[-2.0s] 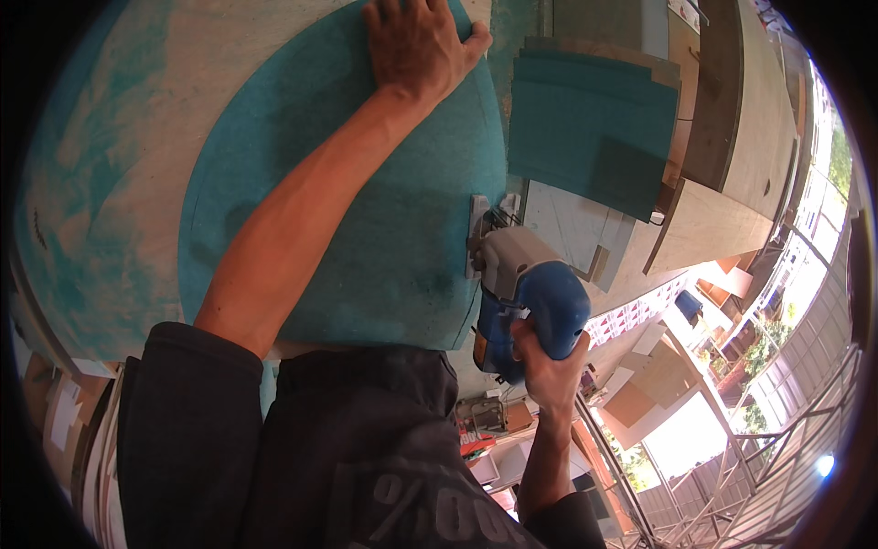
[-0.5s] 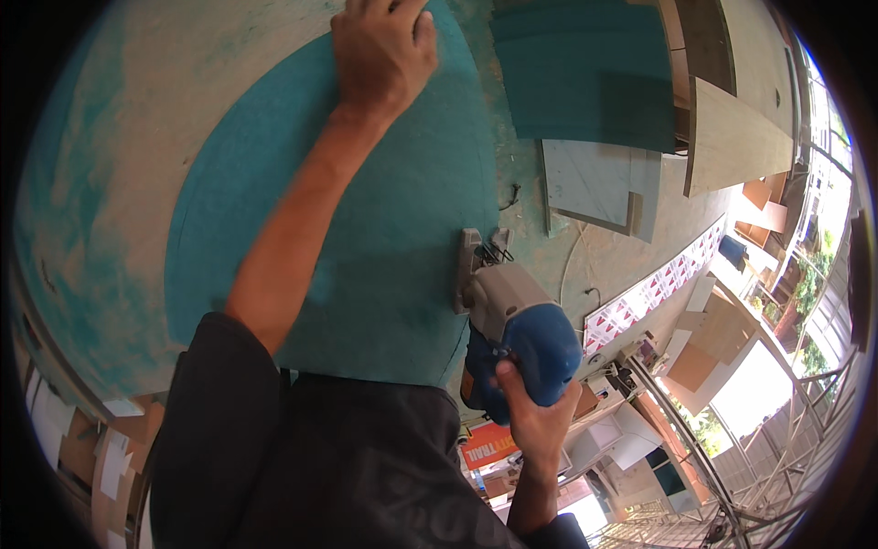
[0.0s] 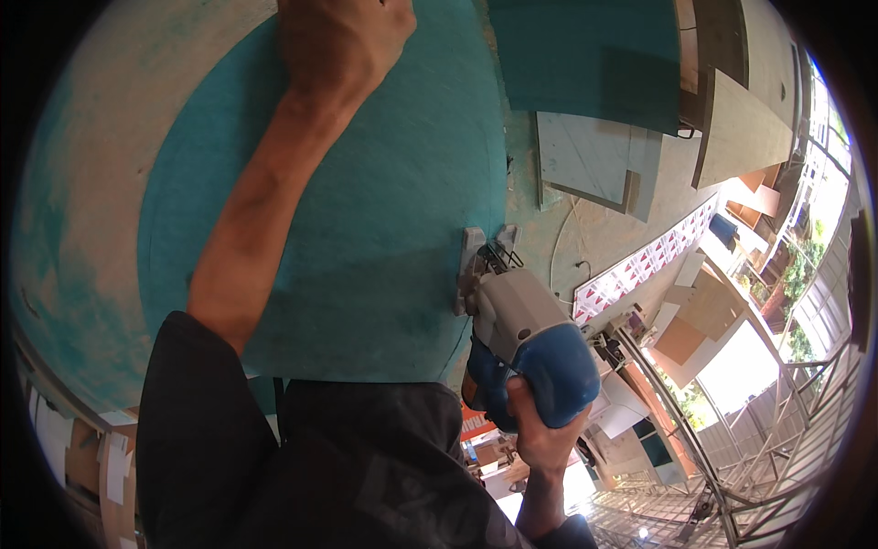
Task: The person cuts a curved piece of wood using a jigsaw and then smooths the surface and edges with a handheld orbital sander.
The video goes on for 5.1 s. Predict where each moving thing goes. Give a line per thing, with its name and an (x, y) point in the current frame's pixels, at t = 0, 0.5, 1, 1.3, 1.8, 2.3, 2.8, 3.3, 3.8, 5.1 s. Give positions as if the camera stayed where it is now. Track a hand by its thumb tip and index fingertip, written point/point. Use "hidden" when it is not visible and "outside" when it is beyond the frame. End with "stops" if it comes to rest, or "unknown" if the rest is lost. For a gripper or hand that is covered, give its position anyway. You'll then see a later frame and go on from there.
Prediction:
blue and grey jigsaw: (524, 336) (526, 337) (529, 334) (533, 330) (537, 321) (542, 310) (544, 309) (547, 303) (547, 298) (559, 266)
curved triangular teal board: (343, 220) (339, 207) (332, 212) (329, 210) (320, 208) (316, 209) (320, 207) (313, 214) (314, 215) (301, 202)
right hand: (514, 382)/(521, 371) (513, 384)/(520, 373) (518, 379)/(529, 368) (520, 377)/(531, 366) (524, 368)/(535, 359) (532, 362)/(533, 354) (528, 363)/(543, 345) (534, 361)/(540, 344) (537, 355)/(543, 339) (550, 332)/(551, 320)

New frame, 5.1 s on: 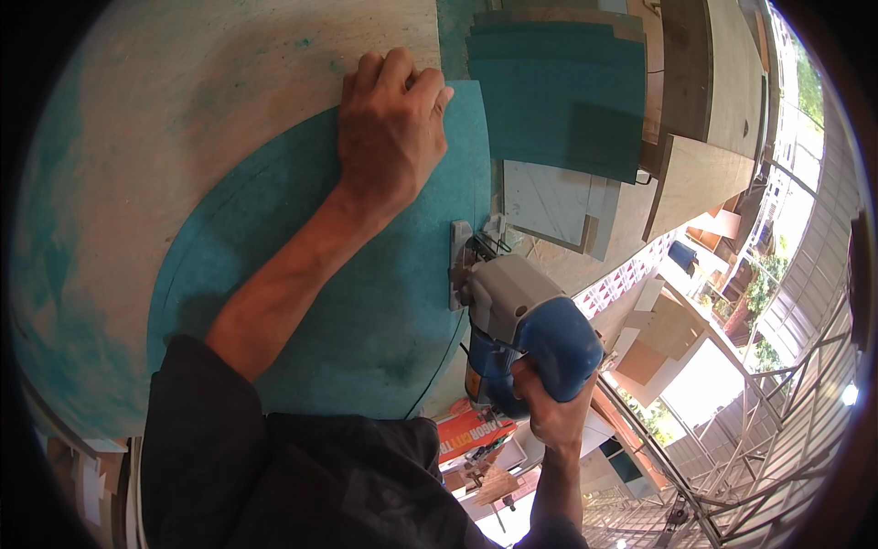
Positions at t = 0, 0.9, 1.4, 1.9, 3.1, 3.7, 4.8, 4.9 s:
blue and grey jigsaw: (527, 318) (530, 305) (532, 299) (532, 291) (531, 299) (532, 293) (539, 280) (539, 279)
curved triangular teal board: (340, 269) (334, 268) (332, 268) (326, 265) (322, 276) (316, 272) (308, 270) (309, 269)
left hand: (449, 92)/(439, 93) (448, 94)/(441, 93) (448, 97)/(441, 95) (439, 98)/(437, 93) (439, 108)/(408, 95) (437, 121)/(409, 111) stops
right hand: (521, 364)/(521, 355) (524, 353)/(524, 345) (524, 349)/(526, 340) (526, 342)/(528, 333) (523, 339)/(526, 343) (529, 339)/(534, 335) (534, 336)/(544, 318) (534, 334)/(547, 317)

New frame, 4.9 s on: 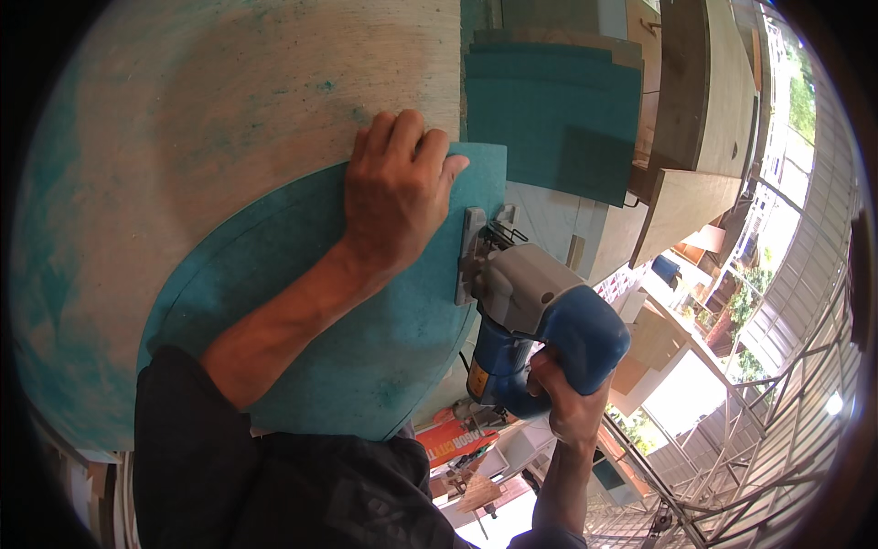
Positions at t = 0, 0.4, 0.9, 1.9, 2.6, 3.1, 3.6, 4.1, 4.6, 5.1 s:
blue and grey jigsaw: (540, 313) (542, 309) (543, 304) (550, 291) (556, 277) (560, 268) (563, 259) (561, 265) (565, 255) (569, 243)
right hand: (535, 360)/(546, 345) (538, 354)/(545, 343) (540, 355)/(549, 341) (548, 336)/(552, 333) (556, 323)/(559, 328) (559, 318)/(564, 316) (562, 309)/(568, 308) (560, 315)/(566, 314) (568, 311)/(575, 293) (575, 300)/(580, 282)

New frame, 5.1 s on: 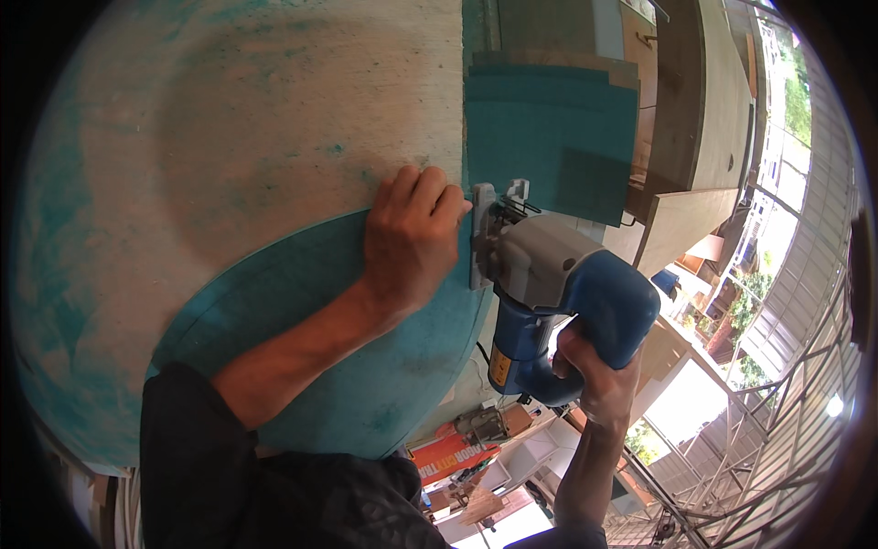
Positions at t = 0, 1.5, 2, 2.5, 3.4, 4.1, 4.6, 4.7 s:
blue and grey jigsaw: (561, 287) (574, 404) (480, 404) (468, 395) (471, 392) (466, 383) (477, 383) (478, 383)
curved triangular teal board: (343, 331) (330, 319) (330, 319) (330, 319) (330, 319) (327, 325) (329, 344) (331, 343)
thin teal offcut strip: hidden (484, 352) (510, 339) (428, 344) (133, 372) stops
left hand: (465, 211)/(450, 208) (478, 225)/(485, 219) (479, 344)/(489, 348) (371, 323)/(395, 306) (323, 401)/(321, 385) (365, 395)/(404, 385) (430, 378)/(436, 356) (432, 375)/(436, 351)
right hand: (565, 340)/(571, 321) (570, 420)/(568, 422) (480, 403)/(481, 405) (466, 394)/(466, 396) (466, 399)/(465, 401) (456, 395)/(458, 392) (470, 391)/(471, 391) (470, 390)/(471, 390)

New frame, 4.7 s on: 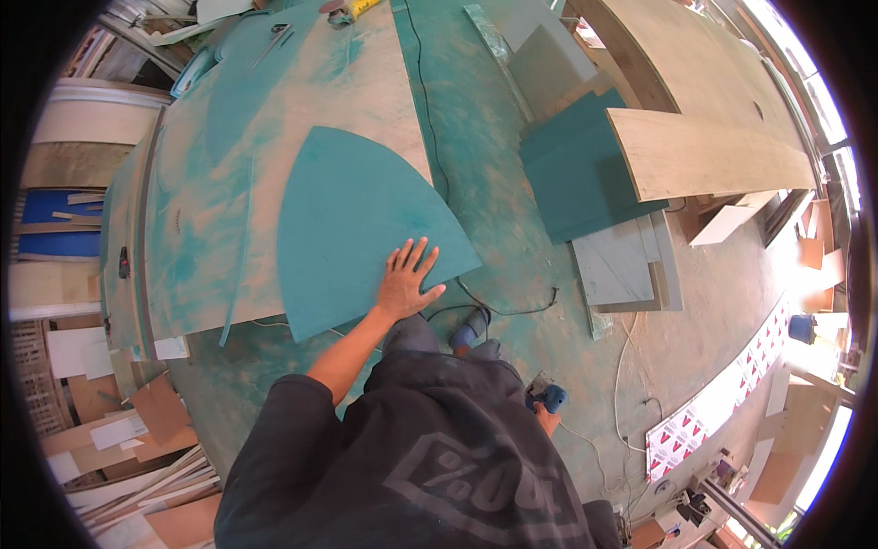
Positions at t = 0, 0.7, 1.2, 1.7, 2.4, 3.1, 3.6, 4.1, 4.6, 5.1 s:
blue and grey jigsaw: (546, 394) (551, 394) (540, 385) (545, 364) (531, 380) (474, 302) (464, 283) (461, 276) (464, 281) (466, 281)
curved triangular teal board: (361, 231) (389, 235) (365, 223) (381, 199) (366, 187) (368, 188) (368, 190) (368, 195) (369, 199) hidden
left hand: (439, 284)/(434, 248) (403, 192)/(395, 167) (392, 265)/(360, 238) (438, 217)/(393, 192) (416, 183)/(378, 168) (440, 214)/(413, 187) stops
right hand: (536, 401)/(539, 404) (533, 404)/(536, 407) (535, 392)/(537, 395) (538, 374)/(543, 375) (525, 389)/(531, 392) (463, 322)/(473, 327) (451, 299)/(460, 305) stops

